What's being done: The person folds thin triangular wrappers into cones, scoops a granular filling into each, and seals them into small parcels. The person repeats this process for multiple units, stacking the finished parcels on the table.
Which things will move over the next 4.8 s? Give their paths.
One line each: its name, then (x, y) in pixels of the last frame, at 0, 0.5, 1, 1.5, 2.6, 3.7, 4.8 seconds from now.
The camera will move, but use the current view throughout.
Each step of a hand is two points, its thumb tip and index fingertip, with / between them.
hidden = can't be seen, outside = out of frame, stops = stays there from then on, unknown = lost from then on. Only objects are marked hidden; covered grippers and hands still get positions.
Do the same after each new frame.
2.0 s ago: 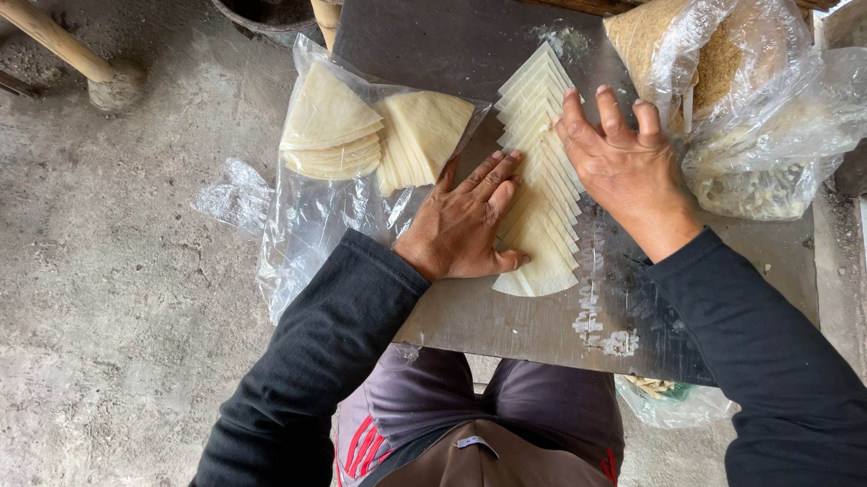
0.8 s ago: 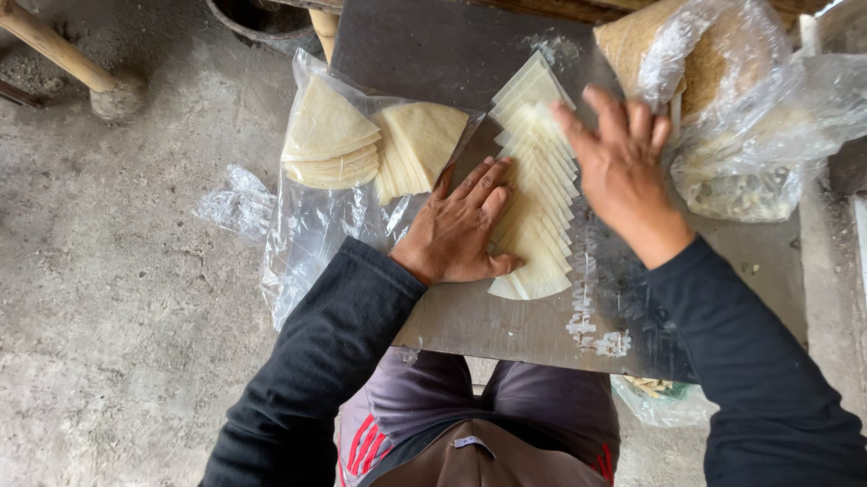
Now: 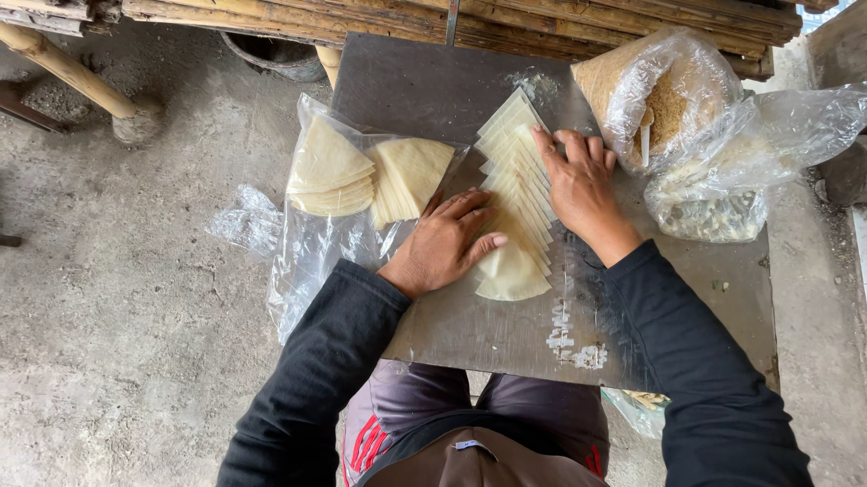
left hand: (500, 242)/(492, 211) (484, 211)/(489, 188) (467, 179)/(467, 173) (480, 169)/(474, 167) (473, 178)/(473, 168) (494, 176)/(494, 161) (514, 179)/(511, 152)
right hand: (565, 176)/(536, 129) (570, 176)/(538, 131) (559, 174)/(526, 132) (561, 176)/(530, 134) (554, 186)/(547, 140) (757, 235)/(751, 228) (589, 190)/(554, 155)

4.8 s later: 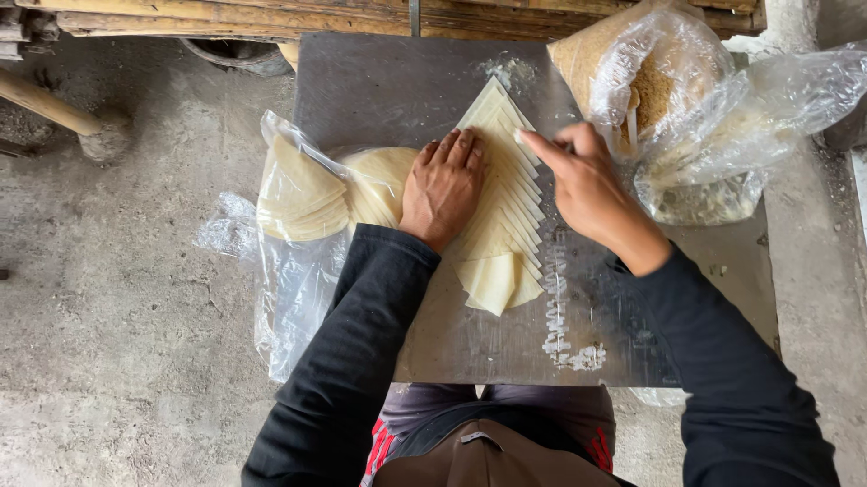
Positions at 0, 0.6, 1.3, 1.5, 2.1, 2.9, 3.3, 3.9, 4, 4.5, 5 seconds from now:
left hand: (483, 165)/(477, 136) (479, 167)/(478, 143) (480, 168)/(480, 143) (483, 167)/(481, 142) (484, 169)/(482, 144) (488, 168)/(484, 143) (491, 163)/(486, 142) (493, 162)/(490, 136) (492, 161)/(491, 133) (505, 143)/(507, 115) (470, 270)/(454, 247)
right hand: (560, 169)/(521, 136) (569, 119)/(522, 96) (551, 123)/(515, 99) (547, 110)/(523, 77) (552, 101)/(506, 82) (548, 100)/(504, 77) (549, 102)/(541, 81) (549, 96)/(535, 76) (572, 104)/(551, 85) (556, 294)/(565, 242) (540, 280)/(564, 233)

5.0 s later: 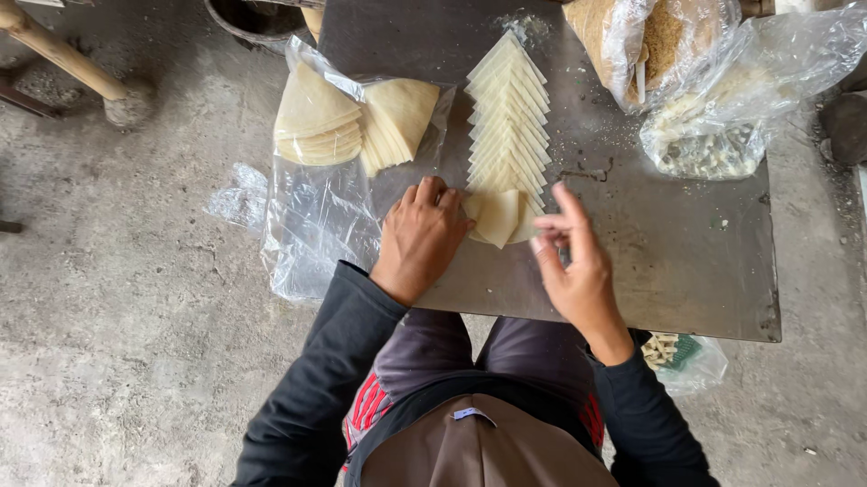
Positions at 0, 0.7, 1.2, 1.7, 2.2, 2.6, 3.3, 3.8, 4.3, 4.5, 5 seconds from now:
thin triangular wrapper: (496, 216) (519, 216) (538, 215) (546, 209) (562, 198) (508, 217) (524, 239) (517, 241) stops
left hand: (471, 223)/(458, 200) (519, 242)/(516, 232) (510, 257)/(509, 239) (517, 257)/(511, 239) (519, 257)/(513, 237) (489, 226)/(483, 202) (499, 244)/(488, 217) (491, 244)/(483, 229) stops
right hand: (537, 236)/(561, 187) (544, 252)/(577, 202) (558, 217)/(582, 162) (570, 200)/(589, 153) (585, 178)/(599, 141) (522, 233)/(512, 212) (666, 141)/(681, 115) (644, 85)/(661, 75) (702, 70)/(702, 55) (678, 85)/(677, 69) (674, 81)/(673, 76)

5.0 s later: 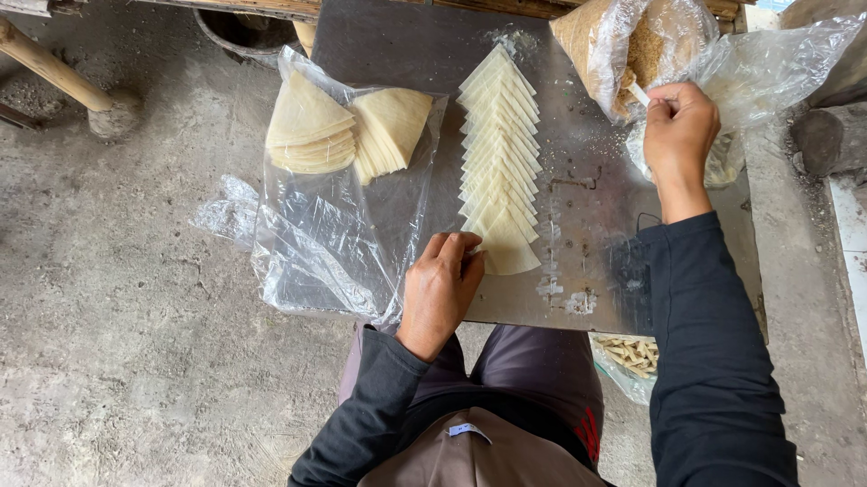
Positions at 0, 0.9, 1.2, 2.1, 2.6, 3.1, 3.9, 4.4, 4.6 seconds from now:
white plastic spoon: (637, 91) (660, 93) (555, 224) (517, 252) (653, 85) (643, 92) stops
thin triangular wrapper: (507, 249) (503, 249) (501, 249) (503, 249) (503, 250) (504, 253) (511, 267) stops
left hand: (480, 254)/(473, 240) (473, 255)/(464, 237) (470, 257)/(460, 238) (469, 258)/(465, 247) (470, 254)/(465, 247) (475, 271)/(472, 252) (488, 284)/(485, 267) (499, 287)/(501, 274) (498, 290)/(505, 275)
right hand: (655, 98)/(654, 93) (679, 115)/(678, 104) (585, 235)/(577, 226) (550, 267)/(542, 256) (693, 102)/(679, 92) (541, 282)/(538, 263) (552, 290)/(541, 275) (549, 287)/(540, 270) (556, 278)/(544, 263)

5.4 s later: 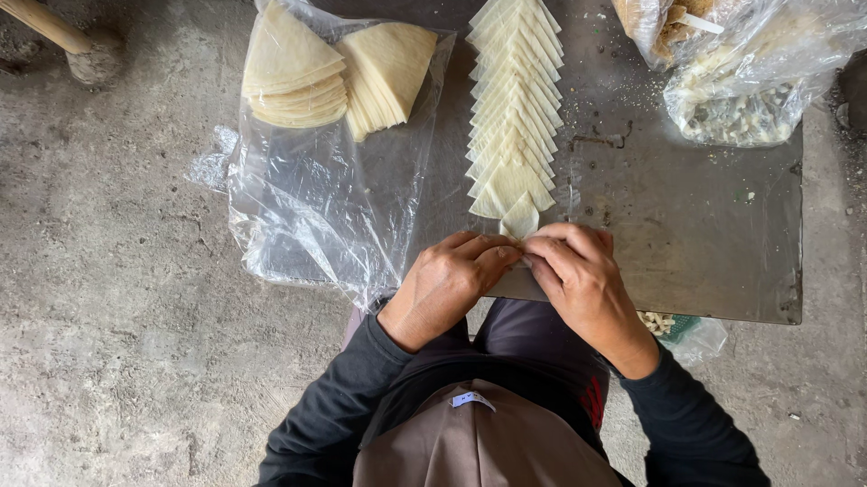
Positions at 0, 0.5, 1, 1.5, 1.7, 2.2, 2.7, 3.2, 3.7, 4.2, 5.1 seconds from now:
thin triangular wrapper: (520, 223) (520, 223) (522, 225) (526, 233) (522, 237) (525, 231) (524, 235) (521, 234) (522, 234) (519, 231) (524, 250)
left hand: (501, 271)/(513, 249) (506, 278)/(509, 248) (510, 280)/(510, 247) (505, 246)/(521, 221) (508, 238)/(514, 214) (508, 255)/(505, 239) (512, 243)/(495, 229) (509, 234)/(497, 223) (508, 237)/(501, 222) (511, 236)/(508, 218) (506, 248)/(507, 236)
right hand: (528, 263)/(526, 245) (526, 259)/(526, 243) (529, 263)/(528, 248) (538, 249)/(534, 237) (539, 247)/(541, 228) (527, 258)/(532, 249) (527, 250)/(531, 243) (527, 248)/(530, 238) (535, 244)/(535, 234) (530, 243)/(533, 229) (535, 266)/(535, 248)

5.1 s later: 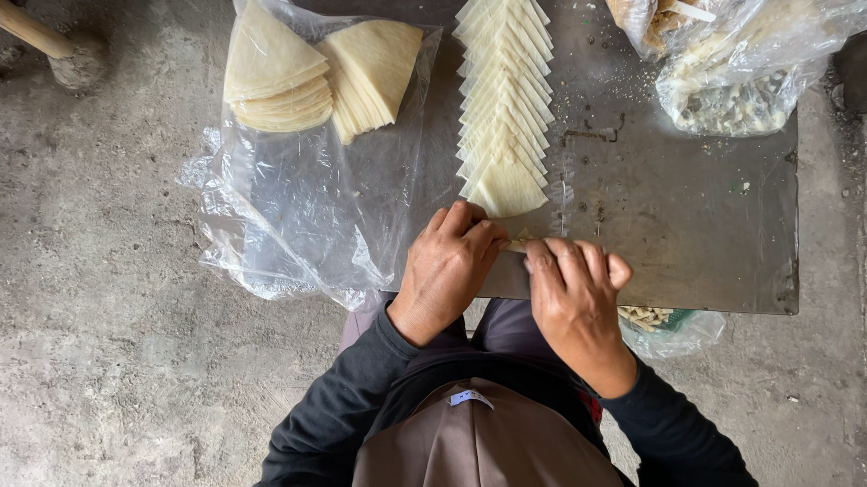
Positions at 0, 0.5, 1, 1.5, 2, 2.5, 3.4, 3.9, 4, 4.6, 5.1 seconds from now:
white plastic spoon: (690, 11) (690, 11) (690, 11) (690, 11) (690, 11) (690, 11) (690, 11) (681, 4) (679, 7) (673, 16) (689, 55)
thin triangular wrapper: (519, 245) (516, 215) (579, 231) (713, 362) hidden hidden hidden hidden hidden hidden hidden
thin triangular wrapper: (512, 192) (512, 192) (512, 192) (515, 192) (514, 191) (503, 168) (523, 175) (526, 189) stops
left hand: (500, 243)/(502, 231) (495, 232)/(496, 205) (481, 215)/(477, 190) (473, 203)/(457, 197) (469, 197)/(452, 180) (482, 178)/(465, 151) (489, 191)/(473, 166) (489, 192)/(475, 177) stops
right hand: (531, 260)/(530, 242) (512, 243)/(535, 181) (600, 244)/(602, 224) (698, 353)/(705, 346) (778, 327)/(802, 319) (503, 190)/(508, 164) (519, 221)/(508, 199) (701, 10)/(703, 10) (693, 18)/(693, 20) (692, 19)/(685, 19) (714, 74)/(712, 67)

